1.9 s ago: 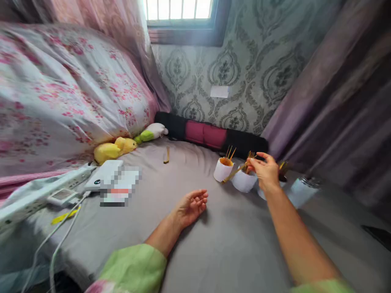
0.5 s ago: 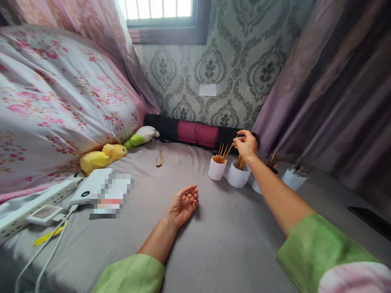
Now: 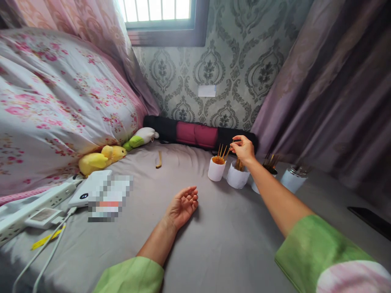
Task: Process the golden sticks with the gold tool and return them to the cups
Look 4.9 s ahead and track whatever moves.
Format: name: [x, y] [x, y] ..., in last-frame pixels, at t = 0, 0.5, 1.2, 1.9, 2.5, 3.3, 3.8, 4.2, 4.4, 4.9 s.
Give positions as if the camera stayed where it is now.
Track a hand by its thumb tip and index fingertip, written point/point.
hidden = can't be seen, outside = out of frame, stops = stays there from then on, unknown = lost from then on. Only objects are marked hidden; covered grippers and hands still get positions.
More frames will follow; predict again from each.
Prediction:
right hand: [232, 144]/[232, 139] [229, 147]/[229, 143] [227, 149]/[227, 145] [224, 147]/[223, 144] [226, 148]/[224, 144] [230, 148]/[226, 143] [232, 144]/[230, 142] [235, 144]/[232, 145] [235, 145]/[232, 146] [228, 153]/[224, 156]

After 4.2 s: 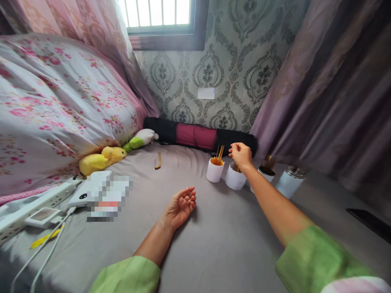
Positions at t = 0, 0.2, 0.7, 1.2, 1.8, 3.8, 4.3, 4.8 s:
left hand: [190, 190]/[192, 188] [190, 190]/[193, 188] [190, 190]/[192, 188] [189, 191]/[192, 189] [193, 193]/[195, 191] [160, 167]/[159, 166] unknown
right hand: [233, 145]/[230, 146] [233, 146]/[230, 147] [226, 154]/[222, 157] [208, 178]/[205, 183] [209, 183]/[205, 187] stops

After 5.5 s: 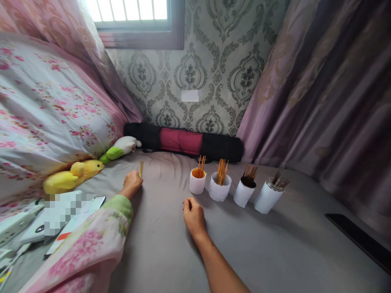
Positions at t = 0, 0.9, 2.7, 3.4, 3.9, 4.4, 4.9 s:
golden stick-like spoon: [141, 170] [141, 171] [141, 169] [146, 173] [150, 176] [159, 184] [168, 192]
left hand: [140, 180]/[140, 179] [140, 181]/[141, 179] [141, 177]/[139, 176] [149, 177]/[149, 177] [154, 184]/[154, 179] [163, 194]/[163, 189] [172, 208]/[173, 200]

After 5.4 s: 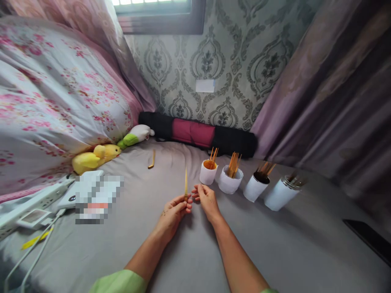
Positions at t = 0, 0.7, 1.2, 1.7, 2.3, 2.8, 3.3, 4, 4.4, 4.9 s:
golden stick-like spoon: [186, 186] [193, 191] [193, 190] [191, 192] [192, 186] [193, 190] [198, 190] [204, 193] stops
left hand: [189, 203]/[192, 195] [194, 208]/[197, 203] [195, 207]/[200, 205] [195, 209]/[196, 206] [193, 210]/[195, 204] [190, 215]/[193, 202] [194, 214]/[195, 203] [197, 220]/[199, 206] [198, 218]/[199, 207] [199, 215]/[198, 208]
right hand: [199, 183]/[193, 187] [201, 179]/[194, 181] [201, 178]/[193, 181] [200, 178]/[190, 181] [198, 181]/[192, 181] [201, 179]/[195, 179] [205, 178]/[205, 168] [211, 176]/[215, 164] [213, 175]/[214, 165] [215, 174]/[217, 165]

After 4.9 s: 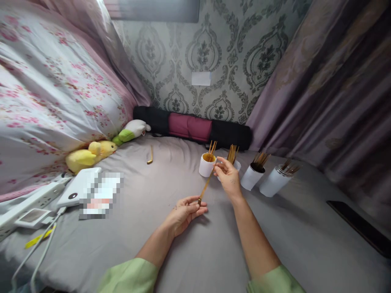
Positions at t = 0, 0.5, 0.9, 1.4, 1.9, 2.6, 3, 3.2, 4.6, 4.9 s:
golden stick-like spoon: [207, 182] [206, 182] [206, 181] [214, 171] [223, 158] [220, 147] [213, 148] [211, 148] [209, 150] [209, 150]
left hand: [202, 205]/[200, 198] [200, 203]/[199, 197] [201, 204]/[199, 197] [195, 197]/[197, 195] [191, 195]/[194, 193] stops
right hand: [216, 166]/[217, 158] [215, 162]/[216, 156] [215, 161]/[216, 156] [227, 152]/[229, 148] [241, 140]/[244, 136] [235, 132]/[236, 128] [223, 134]/[222, 131] [216, 136]/[215, 133] [210, 140]/[208, 138] [211, 140]/[209, 139]

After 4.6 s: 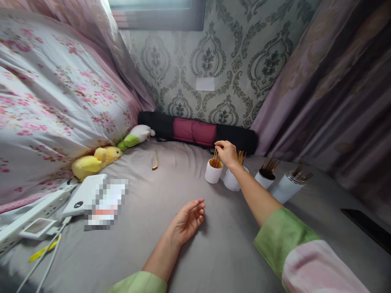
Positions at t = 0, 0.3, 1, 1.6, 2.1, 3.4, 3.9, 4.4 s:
right hand: [217, 146]/[214, 144] [218, 146]/[215, 145] [215, 145]/[211, 144] [219, 146]/[216, 145] [219, 146]/[216, 144] [235, 144]/[232, 143] [243, 154]/[238, 155] [238, 168]/[232, 169]

